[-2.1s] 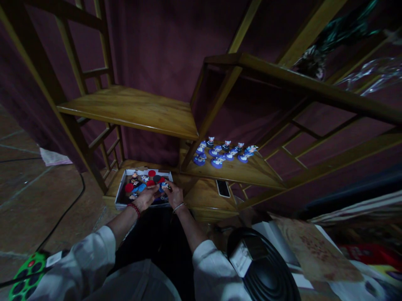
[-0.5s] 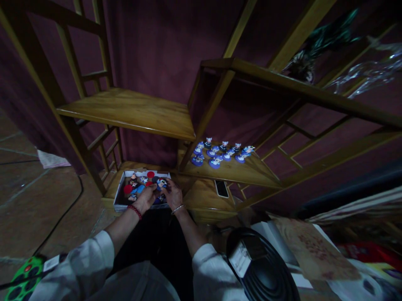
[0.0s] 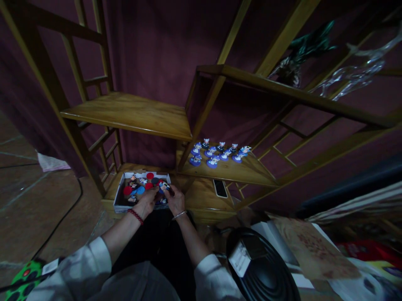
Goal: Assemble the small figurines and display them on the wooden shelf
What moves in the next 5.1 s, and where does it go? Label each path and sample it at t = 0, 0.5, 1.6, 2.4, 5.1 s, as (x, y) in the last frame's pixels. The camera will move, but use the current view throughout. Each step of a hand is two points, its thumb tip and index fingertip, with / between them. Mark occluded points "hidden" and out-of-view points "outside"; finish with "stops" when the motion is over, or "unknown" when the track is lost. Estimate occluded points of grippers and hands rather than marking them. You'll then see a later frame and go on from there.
white figurine with light blue base: (165, 186) (176, 194) (232, 198) (262, 178) (256, 159)
left hand: (159, 188)/(159, 187) (174, 196)/(175, 194) (229, 200)/(228, 195) (259, 186)/(263, 181) (264, 176)/(266, 174)
right hand: (165, 189)/(165, 185) (179, 198)/(178, 193) (230, 206)/(233, 196) (262, 182)/(263, 176) unknown

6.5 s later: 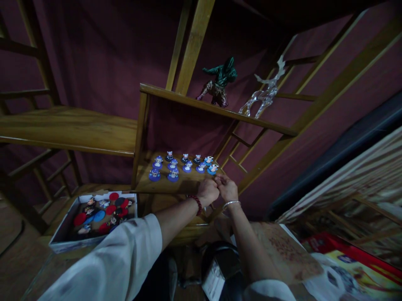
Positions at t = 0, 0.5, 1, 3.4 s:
left hand: (216, 191)/(219, 194) (205, 199)/(207, 204) (181, 210)/(183, 214) (105, 225)/(110, 224)
right hand: (216, 178)/(215, 176) (207, 188)/(203, 187) (181, 205)/(177, 202) (116, 220)/(114, 219)

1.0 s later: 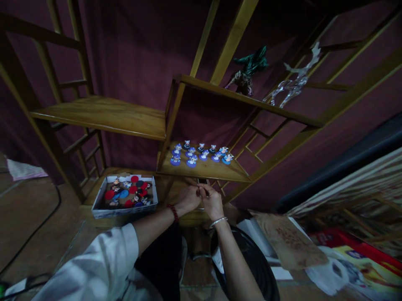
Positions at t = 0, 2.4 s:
left hand: (200, 192)/(201, 196) (132, 202)/(135, 201)
right hand: (201, 188)/(197, 186) (140, 199)/(138, 198)

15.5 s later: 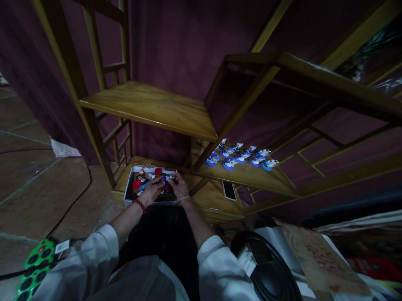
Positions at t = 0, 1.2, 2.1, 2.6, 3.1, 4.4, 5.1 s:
left hand: (165, 183)/(165, 176) (165, 184)/(165, 177) (166, 184)/(166, 182) (164, 185)/(163, 185) (165, 186)/(164, 185) (168, 183)/(167, 180) (165, 180)/(165, 177)

